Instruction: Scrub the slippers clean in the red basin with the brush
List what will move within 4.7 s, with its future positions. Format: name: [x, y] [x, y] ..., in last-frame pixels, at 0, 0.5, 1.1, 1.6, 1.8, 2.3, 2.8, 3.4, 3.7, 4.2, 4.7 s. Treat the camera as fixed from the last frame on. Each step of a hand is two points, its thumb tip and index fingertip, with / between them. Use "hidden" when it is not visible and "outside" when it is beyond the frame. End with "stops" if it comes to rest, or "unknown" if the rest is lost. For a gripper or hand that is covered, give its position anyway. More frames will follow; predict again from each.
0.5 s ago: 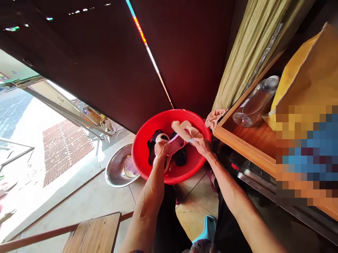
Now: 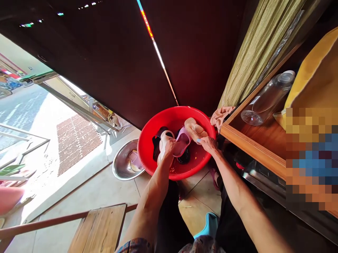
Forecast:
pink slipper: [181, 143] [179, 141] [174, 142] [169, 132] [169, 134] [163, 139] [165, 138] [165, 140] [169, 137] [163, 143] [165, 141]
scrub brush with blue handle: [193, 134] [190, 132] [187, 136] [187, 126] [173, 130] [163, 150] [164, 152] [182, 132] [161, 142] [170, 138] [174, 141]
left hand: [181, 142]/[178, 143] [178, 139]/[176, 142] [183, 146]/[173, 137] [167, 141]/[167, 138] [165, 145]/[165, 142] [148, 140]/[162, 142] [154, 142]/[162, 143] [157, 144]/[163, 145] stops
right hand: [199, 140]/[199, 142] [196, 137]/[195, 137] [192, 141]/[194, 142] [192, 137]/[193, 137] [186, 140]/[186, 136] [178, 153]/[176, 149] [179, 154]/[179, 151] [188, 140]/[189, 140] [177, 146]/[178, 142] [182, 146]/[183, 145] [185, 145]/[185, 145]

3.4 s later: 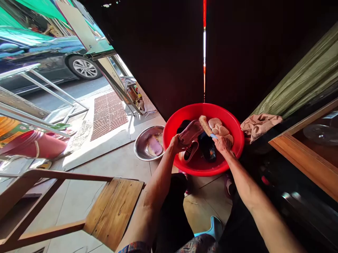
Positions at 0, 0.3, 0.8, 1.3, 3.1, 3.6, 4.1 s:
pink slipper: [190, 133] [194, 131] [187, 136] [189, 134] [193, 137] stops
scrub brush with blue handle: [208, 129] [186, 134] [195, 132] [197, 136] hidden hidden [211, 134]
left hand: [182, 135]/[187, 137] [183, 136]/[187, 138] [182, 135]/[187, 138] [182, 134]/[188, 137] [191, 142]/[188, 135] [191, 145]/[187, 142] [183, 143]/[181, 145]
right hand: [212, 139]/[213, 139] [202, 142]/[202, 139] [207, 143]/[206, 142] [209, 143]/[207, 143] unknown

